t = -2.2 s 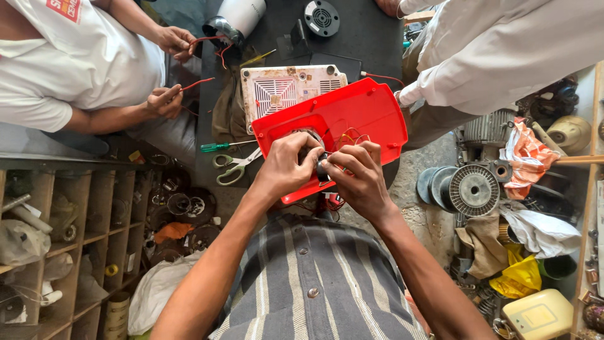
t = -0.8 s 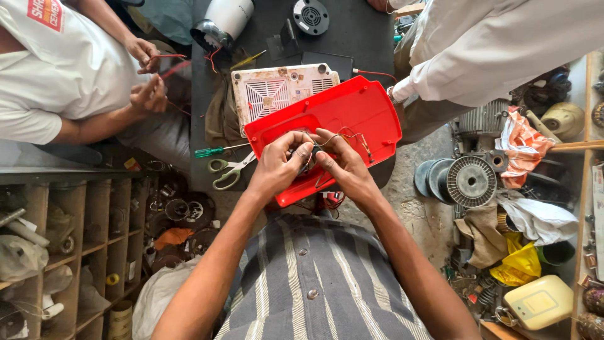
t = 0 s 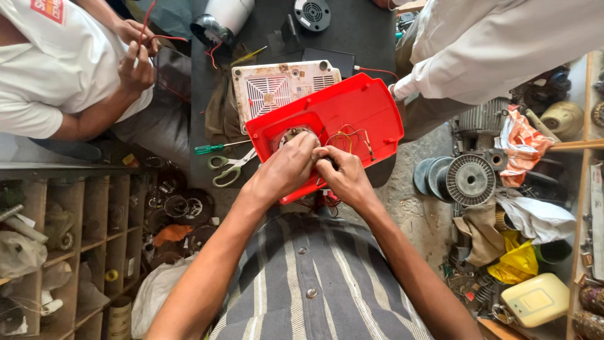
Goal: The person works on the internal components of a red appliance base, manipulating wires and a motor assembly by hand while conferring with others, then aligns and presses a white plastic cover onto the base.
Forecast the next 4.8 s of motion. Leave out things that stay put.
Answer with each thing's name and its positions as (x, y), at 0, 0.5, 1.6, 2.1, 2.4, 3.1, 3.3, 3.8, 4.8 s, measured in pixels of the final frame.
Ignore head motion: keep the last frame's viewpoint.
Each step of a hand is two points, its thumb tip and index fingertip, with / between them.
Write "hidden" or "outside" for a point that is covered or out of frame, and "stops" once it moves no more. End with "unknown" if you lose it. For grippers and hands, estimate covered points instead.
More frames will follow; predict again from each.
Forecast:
red plastic appliance base with motor: (326, 135) (324, 134) (320, 137) (315, 141) stops
roll of black electrical tape: (327, 164) (335, 155) (350, 159) (340, 154) (336, 149) stops
left hand: (316, 153)/(313, 147) (321, 134)/(313, 140) (317, 137)/(315, 156) (311, 140)/(309, 159) (313, 152)/(308, 140) (312, 141)/(311, 146) (312, 146)/(312, 150) (283, 141)/(291, 142) (303, 161)/(298, 154)
right hand: (320, 162)/(313, 157) (325, 150)/(329, 160) (348, 170)/(344, 161) (326, 150)/(321, 144) (325, 147)/(321, 140) (322, 148)/(317, 138) (321, 150)/(318, 143) (323, 152)/(321, 149) (324, 151)/(320, 148)

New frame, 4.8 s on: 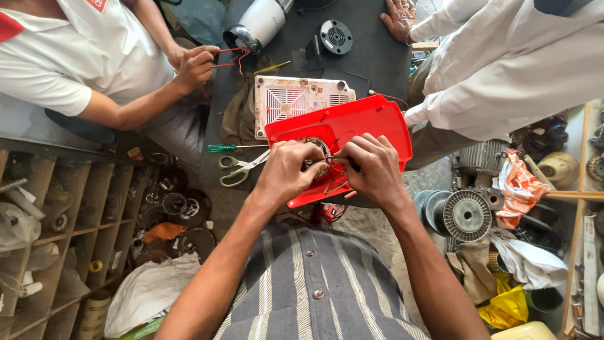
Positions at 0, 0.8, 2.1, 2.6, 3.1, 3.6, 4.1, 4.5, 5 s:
roll of black electrical tape: (353, 162) (371, 121) (330, 166) (328, 170) (325, 150) (321, 149) (308, 169) (326, 164) (333, 167)
left hand: (323, 167)/(318, 160) (308, 171)/(309, 165) (321, 163)/(317, 139) (321, 161)/(319, 158) (318, 171)/(319, 161) (320, 163)/(311, 153) (319, 163)/(317, 155) (319, 159)/(319, 152) (320, 159)/(322, 154)
right hand: (343, 161)/(341, 157) (359, 131)/(363, 107) (329, 178)/(332, 173) (329, 184)/(331, 181) (328, 176)/(325, 155) (329, 161)/(329, 156) (339, 162)/(340, 156) (327, 170)/(328, 166) (337, 186)/(332, 166)

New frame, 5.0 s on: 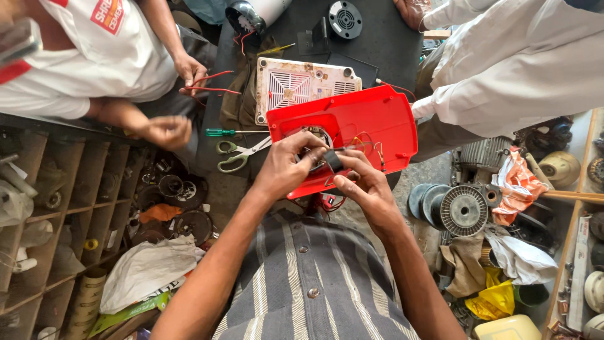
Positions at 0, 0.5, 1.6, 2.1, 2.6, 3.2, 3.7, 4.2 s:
roll of black electrical tape: (333, 161) (328, 143) (331, 163) (335, 142) (314, 160) (328, 166) (340, 167) (345, 160)
left hand: (320, 151)/(323, 147) (319, 159)/(318, 151) (322, 154)/(321, 151) (318, 157)/(321, 149) (318, 156)/(317, 149) (326, 157)/(325, 153) (330, 157)/(330, 155) (334, 155)/(328, 155)
right hand: (336, 181)/(332, 160) (329, 161)/(333, 148) (330, 173)/(332, 172) (328, 171)/(339, 143) (339, 166)/(343, 154) (327, 170)/(331, 171) (330, 174)/(339, 168) (333, 163)/(331, 152)

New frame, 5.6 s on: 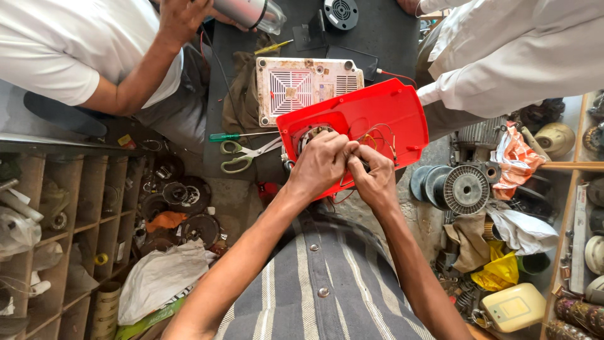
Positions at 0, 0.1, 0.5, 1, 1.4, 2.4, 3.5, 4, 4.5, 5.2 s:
red plastic appliance base with motor: (352, 137) (354, 134) (356, 151) (347, 145) (348, 147) (352, 141) stops
roll of black electrical tape: (363, 164) (366, 162) (375, 194) (414, 182) (418, 184) (374, 69) hidden hidden hidden hidden
left hand: (352, 147)/(343, 152) (354, 141)/(343, 148) (357, 136)/(351, 143) (348, 135)/(342, 157) (339, 139)/(339, 157) (336, 189)/(339, 183) (287, 198)/(288, 193) (271, 188)/(272, 186) (271, 181)/(272, 173) (269, 174)/(262, 149)
right hand: (354, 158)/(353, 161) (353, 155)/(355, 159) (354, 191)/(355, 189) (405, 168)/(403, 171) (411, 169)/(408, 171) (366, 78)/(377, 62) (365, 197)/(368, 192) (379, 184)/(380, 181) (375, 184)/(378, 184) (356, 178)/(365, 180)

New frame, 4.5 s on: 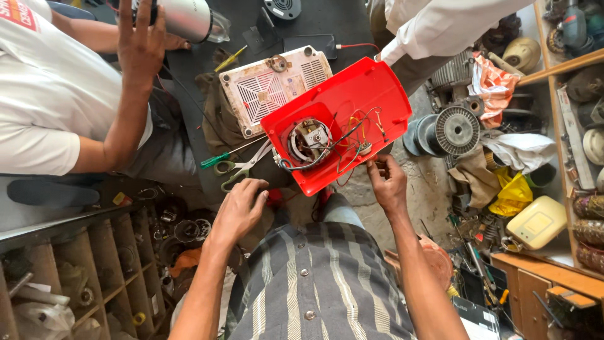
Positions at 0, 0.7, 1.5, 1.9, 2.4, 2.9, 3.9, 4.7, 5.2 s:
black power cord with plug: hidden hidden hidden hidden hidden (344, 216) (357, 242) (502, 262) (457, 259)
left hand: (266, 194)/(265, 185) (263, 186)/(247, 166) (252, 183)/(251, 177) (257, 195)/(250, 196) (280, 202)/(275, 199) (299, 215)/(304, 225) (258, 207)/(267, 217) (480, 273)/(461, 264) (321, 312)/(312, 310)
right hand: (368, 161)/(372, 160) (347, 164)/(356, 163) (361, 235)/(362, 230) (361, 246)/(361, 243) (367, 276)/(367, 275) (346, 232)/(341, 233) (435, 227)/(435, 229) (492, 211)/(491, 204) (557, 169)/(549, 170)

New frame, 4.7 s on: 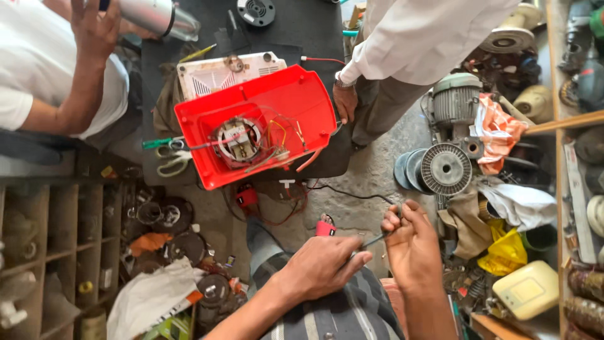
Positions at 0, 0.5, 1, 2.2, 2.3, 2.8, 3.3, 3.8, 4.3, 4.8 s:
black power cord with plug: (376, 239) (371, 254) (407, 273) (279, 255) (267, 244) (236, 211) (241, 174) (241, 174) (241, 174) (279, 185)
white plug with red wire: (287, 183) (287, 183) (287, 183) (287, 183) (287, 183) (287, 183) (292, 174) (337, 188) hidden hidden
left hand: (369, 257)/(358, 249) (232, 287)/(227, 285) (421, 205)/(435, 221) (285, 265)/(289, 261) (268, 256)/(273, 252) (268, 222)/(271, 212) (191, 258)/(194, 253) (137, 281)/(140, 276) (154, 274)/(159, 267) (164, 249)/(167, 244)
right hand: (408, 208)/(409, 202) (517, 195)/(509, 195) (373, 280)/(371, 282) (353, 205)/(361, 212) (357, 203)/(364, 211) (272, 230)/(284, 215) (283, 171)/(299, 173) (323, 185)/(330, 198) (306, 127)/(318, 125) (293, 196)/(309, 186)

